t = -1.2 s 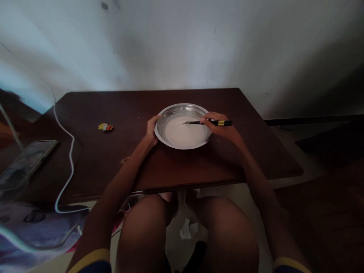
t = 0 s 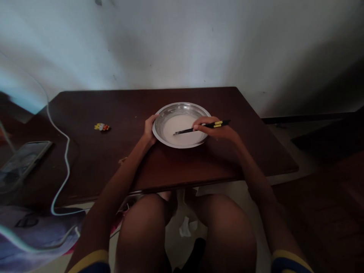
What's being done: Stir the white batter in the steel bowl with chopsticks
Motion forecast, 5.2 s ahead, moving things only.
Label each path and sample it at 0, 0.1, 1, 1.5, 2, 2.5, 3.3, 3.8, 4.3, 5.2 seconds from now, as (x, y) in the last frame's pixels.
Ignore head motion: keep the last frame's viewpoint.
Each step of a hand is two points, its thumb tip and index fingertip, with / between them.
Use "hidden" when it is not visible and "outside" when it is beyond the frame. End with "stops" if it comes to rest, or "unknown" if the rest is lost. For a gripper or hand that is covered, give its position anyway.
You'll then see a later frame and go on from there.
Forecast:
black chopsticks with yellow bands: (202, 127) (206, 122) (215, 120) (221, 121) (208, 128) (203, 124) (202, 126) (212, 121) (219, 122) (212, 127)
right hand: (196, 125)/(196, 130) (198, 120)/(198, 126) (204, 117)/(206, 125) (205, 117)/(206, 128) (199, 124)/(200, 132) (199, 121)/(199, 128) (195, 124)/(197, 130) (202, 119)/(202, 126) (204, 120)/(206, 128) (201, 123)/(202, 130)

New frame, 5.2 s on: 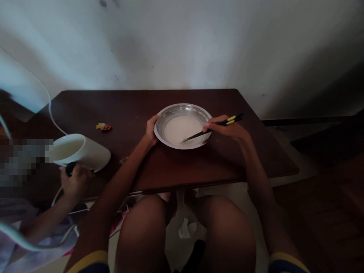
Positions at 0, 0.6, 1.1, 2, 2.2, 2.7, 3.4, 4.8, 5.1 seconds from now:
black chopsticks with yellow bands: (213, 128) (208, 123) (216, 121) (224, 122) (204, 130) (206, 123) (206, 131) (210, 120) (205, 129)
right hand: (202, 124)/(203, 131) (200, 120)/(200, 126) (206, 118)/(205, 124) (210, 120)/(209, 127) (198, 131)/(196, 133) (200, 123)/(199, 127) (200, 131)/(198, 134) (204, 120)/(203, 123) (200, 127)/(199, 131)

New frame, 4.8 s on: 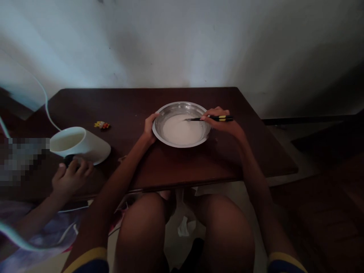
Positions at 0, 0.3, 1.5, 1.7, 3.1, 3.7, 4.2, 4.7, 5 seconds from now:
black chopsticks with yellow bands: (209, 119) (205, 127) (201, 127) (209, 121) (216, 122) (204, 130) (198, 128) (211, 122) (205, 125)
right hand: (203, 119)/(202, 122) (199, 126)/(198, 130) (197, 126)/(195, 131) (201, 120)/(200, 126) (202, 123)/(201, 127) (195, 129)/(194, 134) (196, 126)/(194, 131) (201, 122)/(200, 127) (199, 124)/(197, 128)

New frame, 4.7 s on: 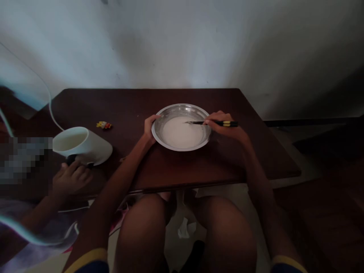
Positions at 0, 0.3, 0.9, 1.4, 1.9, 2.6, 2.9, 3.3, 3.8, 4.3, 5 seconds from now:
black chopsticks with yellow bands: (212, 123) (206, 126) (219, 127) (211, 131) (203, 130) (205, 132) (215, 133) (213, 135) (207, 125) (221, 127) (216, 124)
right hand: (203, 123)/(201, 128) (200, 125)/(198, 129) (205, 128)/(205, 133) (201, 132)/(199, 136) (199, 131)/(196, 133) (201, 132)/(198, 135) (202, 134)/(199, 137) (203, 134)/(200, 138) (201, 127)/(198, 131) (206, 128)/(203, 131) (205, 125)/(203, 129)

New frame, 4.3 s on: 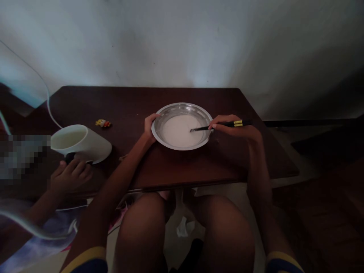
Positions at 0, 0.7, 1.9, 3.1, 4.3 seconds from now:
black chopsticks with yellow bands: (221, 126) (216, 124) (218, 124) (218, 124) (209, 122)
right hand: (205, 127)/(203, 131) (205, 124)/(203, 128) (205, 125)/(202, 128) (205, 123)/(205, 128) (200, 122)/(198, 125)

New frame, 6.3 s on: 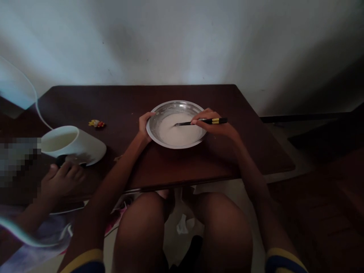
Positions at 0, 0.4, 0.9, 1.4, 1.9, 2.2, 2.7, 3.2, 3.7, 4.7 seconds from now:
black chopsticks with yellow bands: (201, 122) (200, 125) (211, 119) (217, 123) (203, 129) (219, 123) (199, 129) (206, 121) (218, 124) (215, 118)
right hand: (194, 123)/(193, 126) (195, 124)/(194, 127) (200, 120)/(199, 124) (200, 123)/(200, 128) (196, 127)/(195, 132) (201, 123)/(202, 129) (195, 127)/(195, 132) (197, 121)/(197, 128) (200, 123)/(200, 130) (200, 119)/(200, 125)

